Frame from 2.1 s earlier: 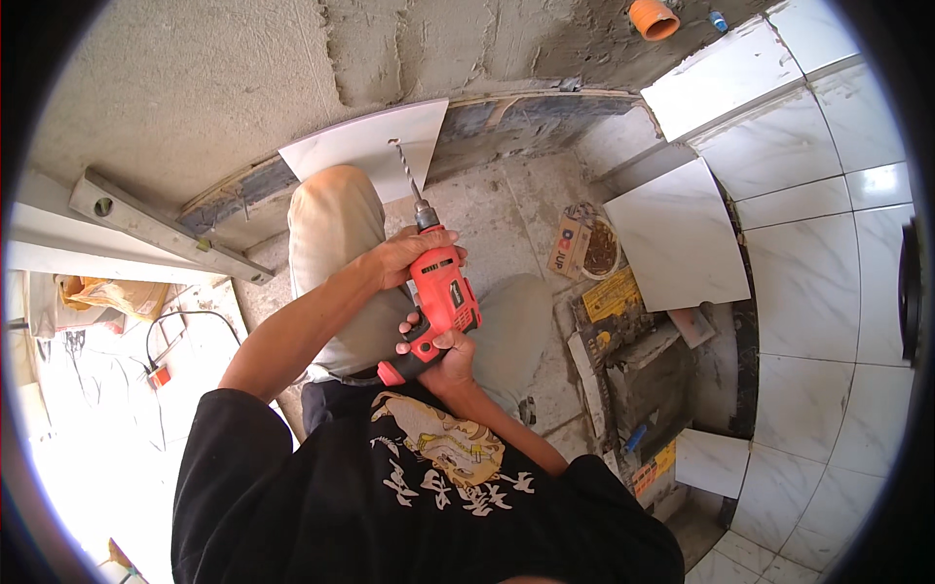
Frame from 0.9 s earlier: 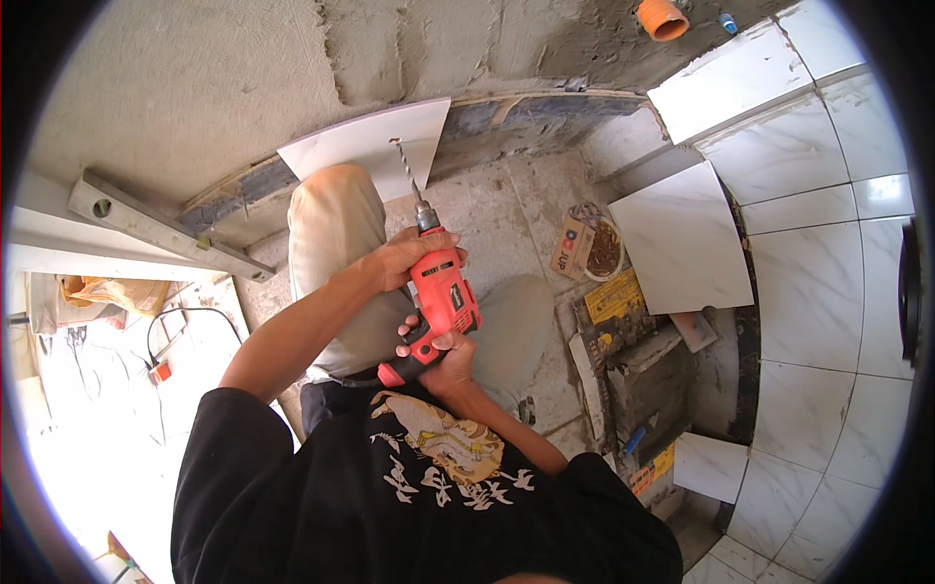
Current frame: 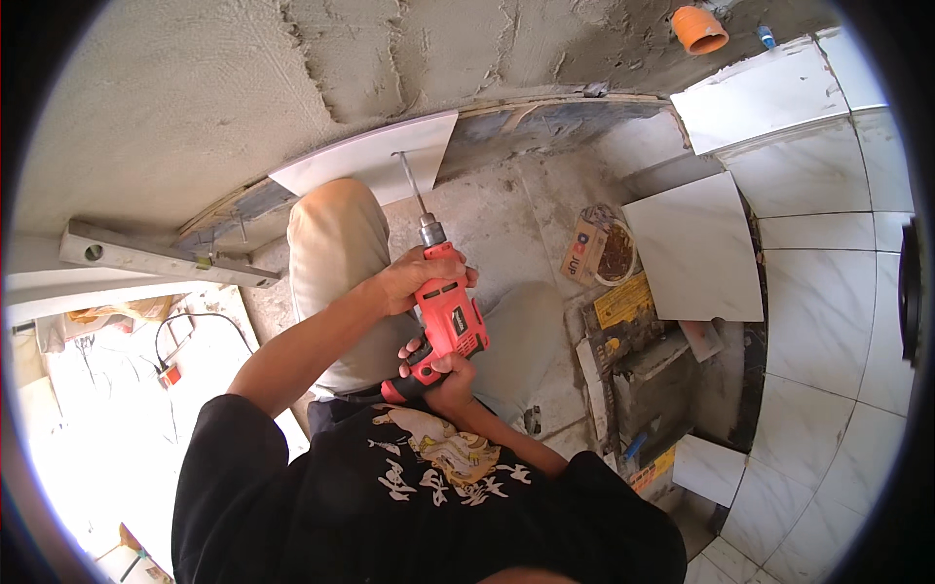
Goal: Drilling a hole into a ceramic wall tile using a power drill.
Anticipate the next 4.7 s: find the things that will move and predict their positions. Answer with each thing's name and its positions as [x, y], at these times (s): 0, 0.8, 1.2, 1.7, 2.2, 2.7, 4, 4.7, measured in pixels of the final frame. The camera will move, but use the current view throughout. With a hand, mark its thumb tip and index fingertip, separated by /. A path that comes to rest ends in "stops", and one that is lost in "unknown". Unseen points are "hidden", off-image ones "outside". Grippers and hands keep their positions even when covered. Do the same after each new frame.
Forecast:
right hand: [440, 369]/[421, 335] [440, 371]/[420, 327] [440, 373]/[419, 329] [439, 373]/[418, 332] [433, 380]/[416, 340] [429, 378]/[412, 337] [429, 383]/[407, 347] [429, 385]/[408, 349]

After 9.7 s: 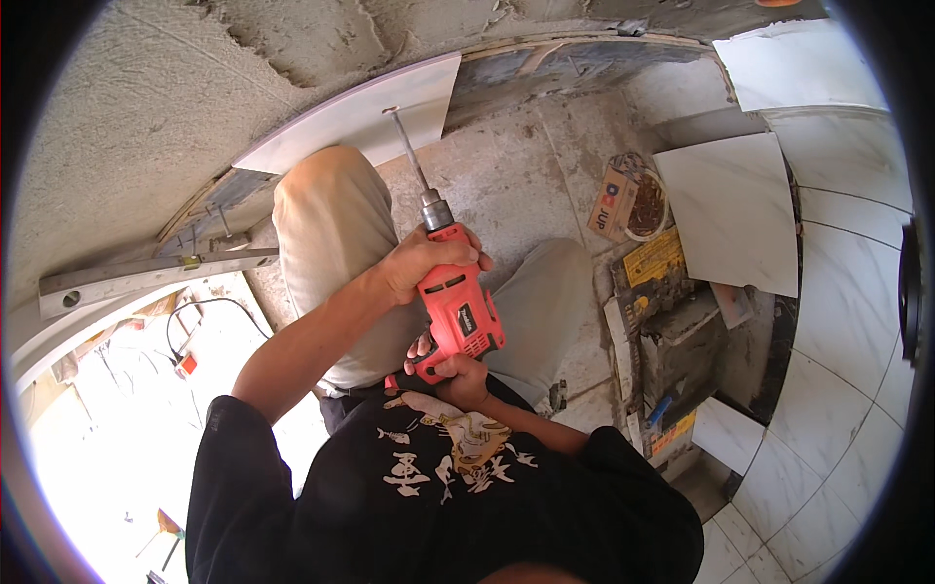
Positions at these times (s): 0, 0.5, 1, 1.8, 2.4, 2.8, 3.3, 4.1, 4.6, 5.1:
right hand: [444, 371]/[427, 339] [444, 372]/[428, 338] [444, 367]/[424, 330] [447, 361]/[423, 308] [446, 359]/[422, 306] [447, 361]/[423, 306] [446, 362]/[423, 310] [450, 366]/[430, 335] [448, 367]/[429, 334] [446, 371]/[428, 349]

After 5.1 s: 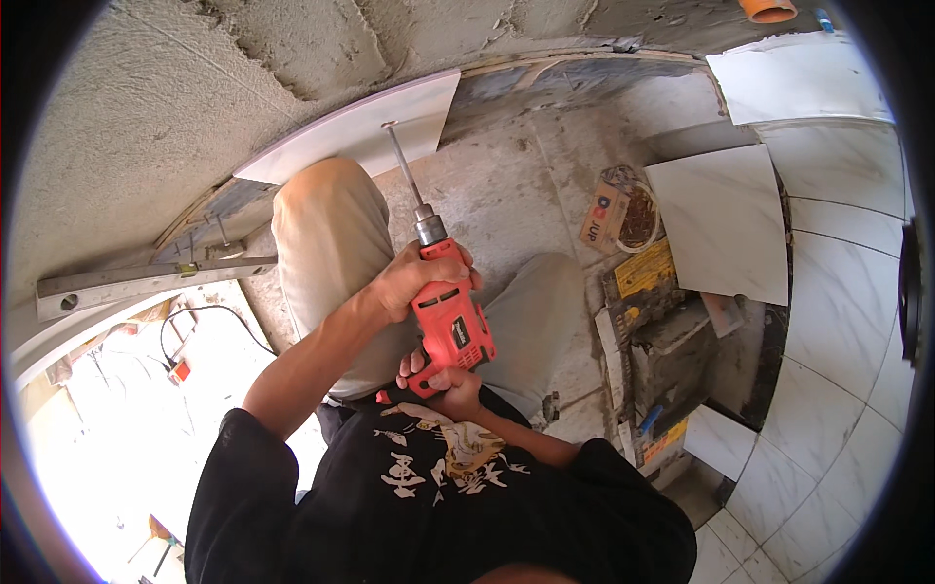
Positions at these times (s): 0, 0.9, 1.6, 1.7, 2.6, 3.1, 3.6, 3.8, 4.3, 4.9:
left hand: [462, 271]/[467, 263] [458, 269]/[469, 262] [449, 263]/[467, 262] [443, 255]/[464, 255] [460, 259]/[466, 249] stops
right hand: [440, 381]/[423, 359] [433, 378]/[420, 346] [415, 388]/[413, 363] [417, 391]/[410, 355] [439, 370]/[419, 323] [456, 365]/[421, 324] [446, 374]/[416, 327] [442, 378]/[415, 331] [438, 379]/[416, 355] [443, 373]/[421, 331]

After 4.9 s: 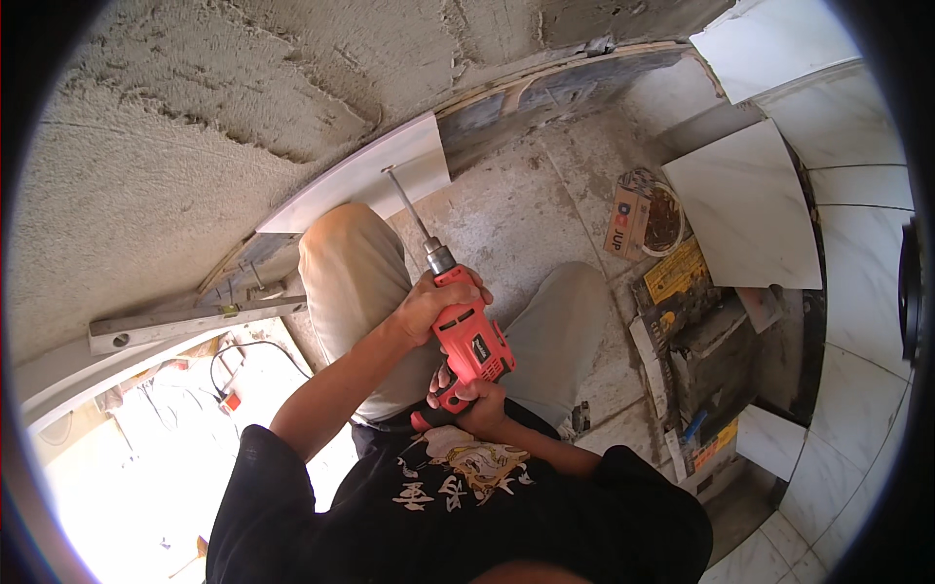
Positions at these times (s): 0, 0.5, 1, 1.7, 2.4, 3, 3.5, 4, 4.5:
red power drill: [469, 337] [467, 340] [470, 334] [464, 335] [448, 340] [445, 347] [445, 346] [450, 348] [453, 346]
left hand: [473, 291]/[480, 286] [470, 293]/[479, 283] [474, 287]/[478, 283] [470, 290]/[476, 285] [444, 306]/[470, 293] [446, 283]/[469, 293] [449, 296]/[467, 303] stops
right hand: [467, 393]/[445, 355] [465, 394]/[448, 373] [472, 387]/[448, 356] [458, 393]/[441, 361] [431, 399]/[430, 382] [433, 399]/[430, 382] [429, 402]/[430, 385] [436, 402]/[433, 384] [440, 400]/[436, 381]

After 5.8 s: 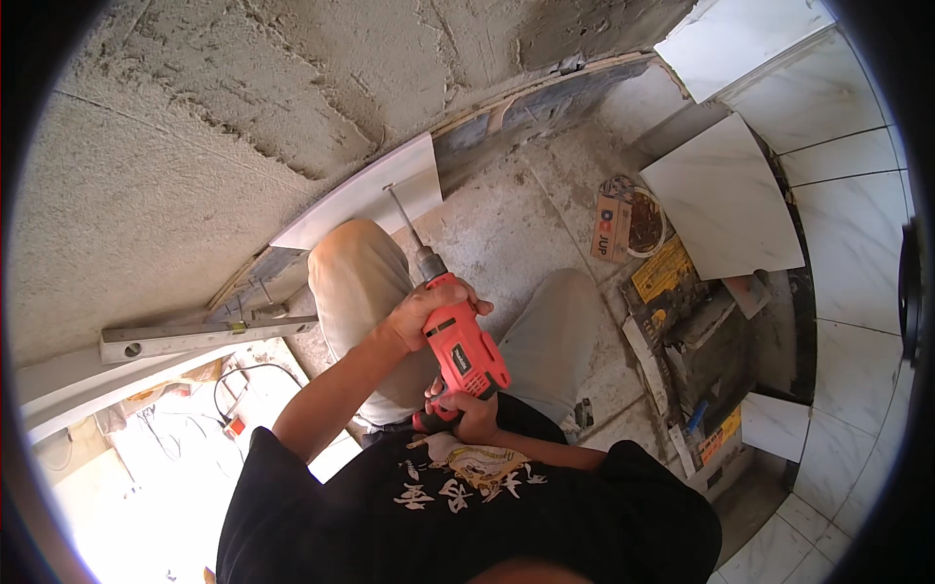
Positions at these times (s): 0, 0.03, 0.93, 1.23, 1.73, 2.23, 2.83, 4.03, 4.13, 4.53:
right hand: [448, 399]/[443, 384] [448, 399]/[443, 384] [441, 402]/[441, 381] [437, 401]/[438, 385] [448, 401]/[447, 376] [451, 399]/[447, 374] [451, 400]/[447, 374] [455, 400]/[450, 378] [459, 399]/[450, 374] [458, 391]/[447, 366]

